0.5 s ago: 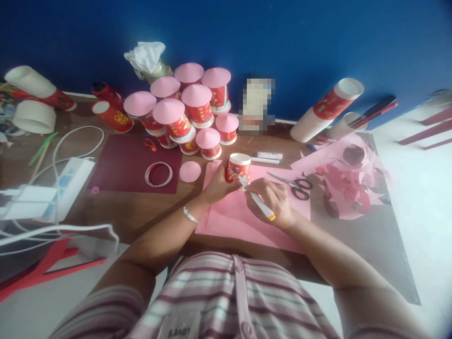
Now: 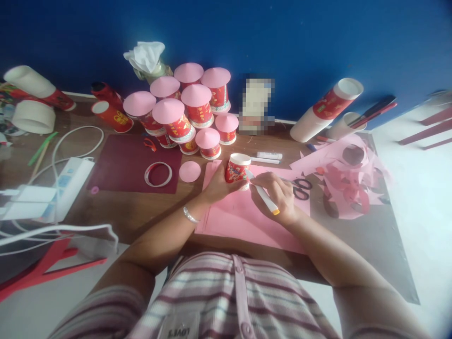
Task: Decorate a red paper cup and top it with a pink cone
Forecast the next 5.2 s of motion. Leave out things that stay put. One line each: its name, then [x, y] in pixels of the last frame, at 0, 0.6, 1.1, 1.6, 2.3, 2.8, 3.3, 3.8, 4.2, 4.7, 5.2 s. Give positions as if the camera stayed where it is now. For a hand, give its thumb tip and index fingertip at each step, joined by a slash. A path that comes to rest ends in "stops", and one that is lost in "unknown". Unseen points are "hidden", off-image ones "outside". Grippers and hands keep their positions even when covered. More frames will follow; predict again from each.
white craft knife with yellow end: [264, 196] [259, 199] [257, 201] [264, 197] [258, 200] [259, 201] [262, 197] [255, 202] [256, 202] [261, 197] [258, 198]
right hand: [254, 185]/[251, 184] [250, 189]/[246, 189] [248, 191]/[244, 191] [254, 187]/[250, 186] [249, 190]/[244, 190] [249, 191]/[246, 191] [252, 187]/[249, 186] [247, 192]/[243, 192] [246, 192]/[244, 192] [251, 187]/[248, 186] [249, 190]/[245, 190]

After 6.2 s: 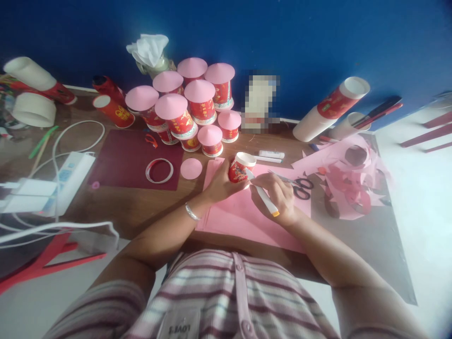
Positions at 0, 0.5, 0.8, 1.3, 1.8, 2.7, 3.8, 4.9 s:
white craft knife with yellow end: [263, 195] [261, 195] [258, 197] [256, 200] [253, 200] [267, 195] [265, 192] [261, 196]
left hand: [252, 181]/[243, 163] [253, 183]/[243, 163] [253, 183]/[244, 162] [254, 183]/[243, 163] [253, 183]/[242, 160] [244, 175]/[243, 162] [244, 176]/[241, 164] [247, 178]/[242, 165]
right hand: [253, 187]/[250, 183] [252, 187]/[249, 185] [249, 188]/[246, 187] [247, 191]/[243, 190] [244, 192]/[242, 189] [256, 185]/[253, 182] [257, 184]/[253, 181] [254, 186]/[250, 184]

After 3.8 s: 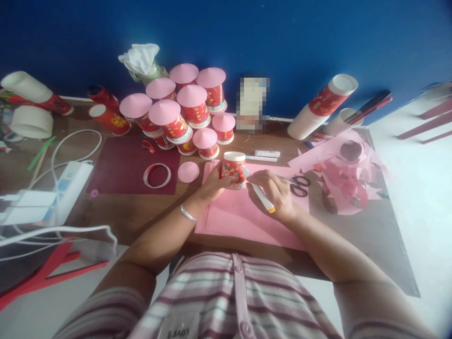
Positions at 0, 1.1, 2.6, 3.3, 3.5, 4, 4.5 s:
white craft knife with yellow end: [260, 192] [257, 195] [255, 196] [256, 196] [256, 195] [257, 199] [253, 198]

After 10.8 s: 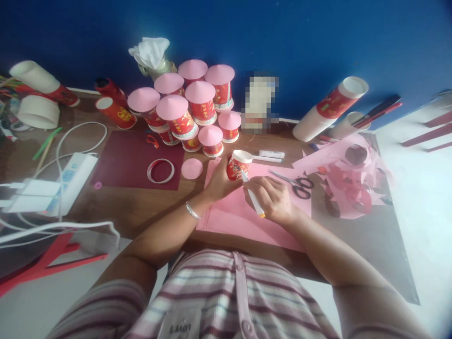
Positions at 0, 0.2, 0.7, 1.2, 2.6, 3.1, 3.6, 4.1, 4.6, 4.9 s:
white craft knife with yellow end: [253, 196] [253, 196] [254, 197] [252, 197] [252, 200] [249, 197] [250, 198] [252, 202] [259, 186] [257, 179]
left hand: [248, 179]/[240, 159] [248, 178]/[239, 158] [247, 177]/[238, 158] [251, 181]/[241, 159] [250, 178]/[239, 157] [251, 180]/[241, 160] [251, 179]/[241, 157] [246, 178]/[238, 157] [244, 171]/[237, 158] [244, 170]/[237, 157]
right hand: [251, 190]/[244, 187] [252, 190]/[244, 188] [253, 190]/[244, 187] [250, 190]/[242, 188] [248, 191]/[242, 191] [249, 190]/[240, 188] [250, 191]/[241, 190] [247, 194]/[242, 194] [256, 189]/[244, 185] [245, 185]/[244, 177]

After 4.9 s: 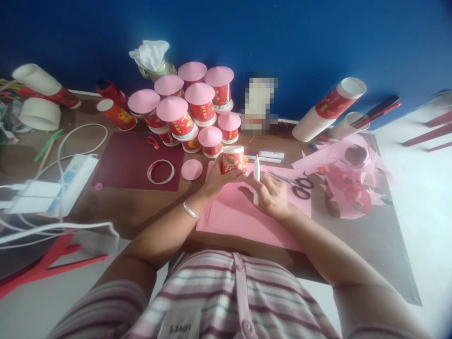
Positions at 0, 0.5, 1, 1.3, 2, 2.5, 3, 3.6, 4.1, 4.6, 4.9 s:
red patterned paper cup: [234, 162] [241, 161] [234, 162] [239, 164] [237, 165] [241, 166] [243, 167] [238, 165] stops
white craft knife with yellow end: [256, 180] [263, 171] [258, 170] [262, 166] [263, 191] [249, 196] [248, 196] [252, 193] [256, 193] stops
right hand: [245, 186]/[243, 177] [256, 176]/[251, 170] [243, 184]/[246, 165] [249, 178]/[251, 161] [253, 186]/[248, 179] [246, 192]/[239, 186] [246, 190]/[240, 188] [251, 188]/[243, 185] [253, 187]/[246, 184] [256, 185]/[248, 181] [256, 185]/[248, 181]

